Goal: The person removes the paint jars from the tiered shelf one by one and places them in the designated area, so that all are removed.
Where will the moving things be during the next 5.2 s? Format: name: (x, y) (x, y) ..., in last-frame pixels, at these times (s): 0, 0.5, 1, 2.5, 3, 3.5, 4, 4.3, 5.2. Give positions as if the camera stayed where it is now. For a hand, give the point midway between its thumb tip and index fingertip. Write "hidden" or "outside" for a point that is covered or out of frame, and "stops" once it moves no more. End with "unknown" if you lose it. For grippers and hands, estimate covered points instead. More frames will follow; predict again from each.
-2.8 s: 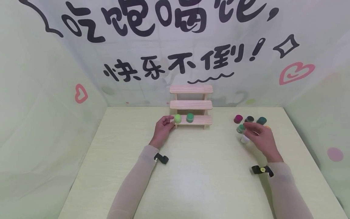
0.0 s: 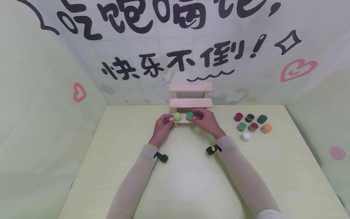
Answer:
green paint jar: (189, 116) (189, 116) (193, 117) (210, 124) (217, 126) (225, 129) (234, 130) (240, 131) (258, 133)
right hand: (192, 115) (191, 115) (193, 116) (211, 123) (218, 125) (226, 129) (236, 130) (242, 130) (261, 132)

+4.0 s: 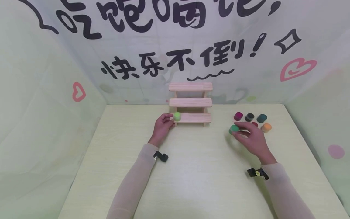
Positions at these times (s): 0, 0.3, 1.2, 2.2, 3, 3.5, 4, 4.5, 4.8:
green paint jar: (234, 130) (240, 130) (258, 132) (259, 137) stops
right hand: (236, 129) (242, 130) (261, 132) (260, 136) (266, 131) (263, 123) (245, 120) (222, 118) (214, 116)

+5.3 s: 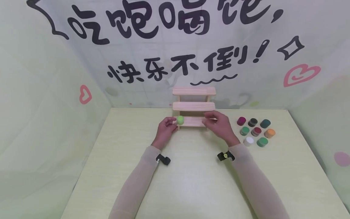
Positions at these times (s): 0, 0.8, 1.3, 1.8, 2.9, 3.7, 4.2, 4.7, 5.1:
lime green paint jar: (180, 120) (180, 120) (180, 120) (182, 120) (198, 123) (214, 123) (223, 126) (234, 128) (244, 129)
right hand: (205, 118) (187, 118) (181, 119) (182, 120) (199, 123) (214, 123) (224, 125) (235, 127) (245, 129)

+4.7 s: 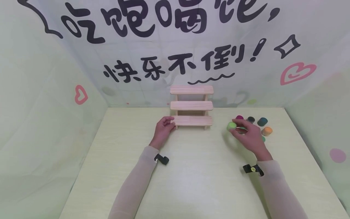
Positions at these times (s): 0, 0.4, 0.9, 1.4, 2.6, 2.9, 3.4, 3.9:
lime green paint jar: (232, 127) (241, 128) (252, 129) (263, 131) (274, 141) (273, 142) stops
right hand: (233, 126) (243, 127) (255, 128) (265, 129) (277, 140) (277, 141) (276, 141) (278, 132)

